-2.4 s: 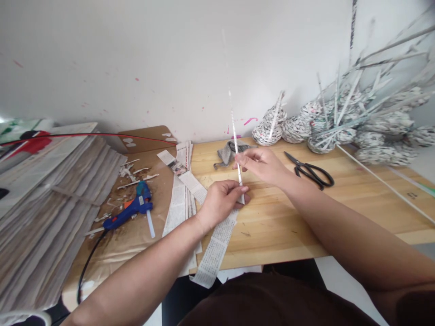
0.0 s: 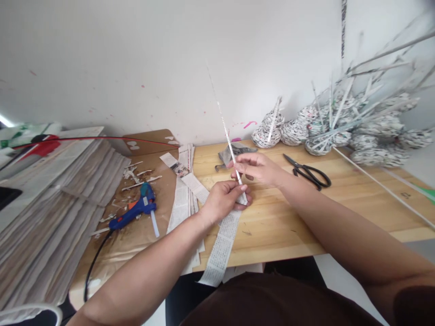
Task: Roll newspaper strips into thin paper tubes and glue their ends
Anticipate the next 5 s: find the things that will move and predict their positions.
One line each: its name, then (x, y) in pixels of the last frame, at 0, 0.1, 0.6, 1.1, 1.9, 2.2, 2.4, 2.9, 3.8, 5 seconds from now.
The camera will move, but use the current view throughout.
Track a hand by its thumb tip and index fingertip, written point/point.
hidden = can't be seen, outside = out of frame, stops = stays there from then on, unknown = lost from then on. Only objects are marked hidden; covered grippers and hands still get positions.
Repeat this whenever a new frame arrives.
rolled newspaper strip tube: (233, 158) (233, 158) (235, 154) (240, 156) (242, 153) (240, 157) (244, 150) (247, 151) (246, 146) (250, 149)
left hand: (249, 185)/(251, 193) (249, 185)/(250, 193) (249, 187)/(250, 196) (254, 192)/(254, 203) (254, 192)/(254, 202) (253, 192)/(254, 201) stops
right hand: (233, 165)/(228, 167) (233, 165)/(226, 165) (234, 171)/(230, 175) (238, 173)/(234, 178) (237, 175)/(242, 178) (239, 172)/(239, 177) (240, 172)/(243, 174) (239, 159)/(242, 146) (227, 146)/(228, 147) (245, 165)/(246, 168)

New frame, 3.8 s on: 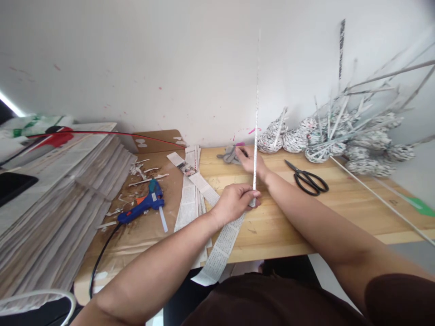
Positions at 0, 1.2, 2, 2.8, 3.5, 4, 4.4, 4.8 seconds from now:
right hand: (235, 149)/(234, 150) (255, 166)/(255, 170) (253, 172)/(253, 173) (254, 170)/(244, 166) (253, 170)/(253, 172) (250, 170)/(252, 175) (255, 169)/(253, 172) (254, 173)/(255, 175)

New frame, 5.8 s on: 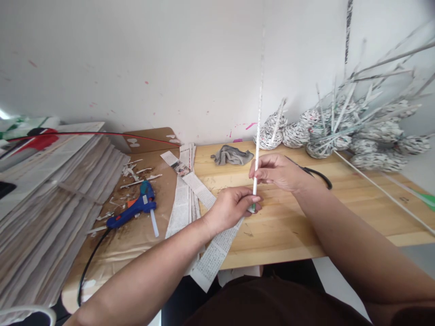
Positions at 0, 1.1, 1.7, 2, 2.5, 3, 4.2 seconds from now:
rolled newspaper strip tube: (258, 140) (264, 138) (263, 136) (268, 133) (264, 129) (274, 128) (261, 126)
right hand: (252, 173)/(252, 175) (255, 167)/(256, 170) (255, 167)/(256, 170) (257, 165)/(258, 168) (257, 165)/(253, 170) (259, 164)/(257, 168) (254, 178)/(253, 178)

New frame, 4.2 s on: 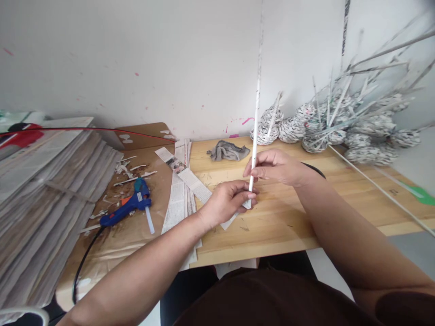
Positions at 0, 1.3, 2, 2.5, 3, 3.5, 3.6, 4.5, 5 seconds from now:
rolled newspaper strip tube: (256, 120) (280, 105) (308, 140) (313, 153) (305, 174) (286, 183) (294, 195) (272, 229) (267, 225)
left hand: (256, 194)/(258, 195) (250, 190)/(249, 189) (231, 165)/(222, 154) (211, 150)/(214, 155) (226, 161)/(227, 162) (201, 149)/(202, 151) (199, 148)/(200, 151) (199, 145)/(203, 147) (199, 145)/(203, 148)
right hand: (249, 173)/(248, 174) (251, 167)/(255, 166) (248, 157)/(253, 155) (243, 154)/(247, 156) (229, 167)/(231, 165) (221, 194)/(213, 185) (236, 183)/(233, 171) (234, 194)/(237, 202) (228, 190)/(234, 200)

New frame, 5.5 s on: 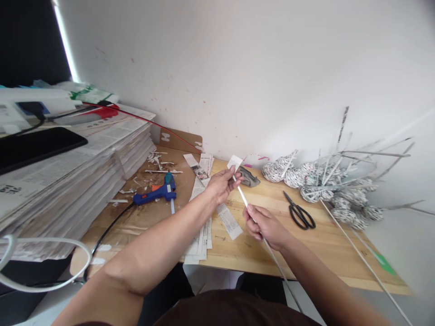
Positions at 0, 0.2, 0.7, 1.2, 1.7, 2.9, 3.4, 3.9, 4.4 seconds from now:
rolled newspaper strip tube: (268, 244) (267, 245) (274, 248) (273, 252) (274, 252) (277, 255) (278, 254) (275, 254) (273, 249)
left hand: (236, 166)/(237, 170) (235, 167)/(236, 171) (233, 165)/(238, 169) (229, 162)/(233, 168) (225, 160)/(231, 166) (230, 162)/(234, 170) stops
right hand: (249, 204)/(249, 218) (246, 205)/(247, 214) (245, 203)/(244, 204) (249, 211)/(248, 219) (257, 227)/(255, 238) (247, 210)/(249, 213) (257, 226)/(259, 236) (261, 222)/(262, 239) (256, 218)/(256, 234)

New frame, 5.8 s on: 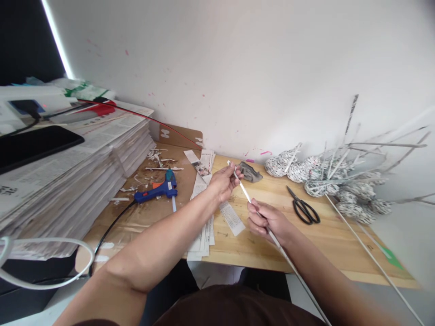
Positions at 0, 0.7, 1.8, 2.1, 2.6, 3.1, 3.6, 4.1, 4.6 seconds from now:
right hand: (253, 199)/(253, 213) (248, 193)/(249, 204) (247, 187)/(246, 202) (249, 188)/(248, 202) (261, 209)/(256, 225) (261, 222)/(263, 234) (266, 218)/(268, 237) (261, 221)/(261, 238) (262, 215)/(268, 234)

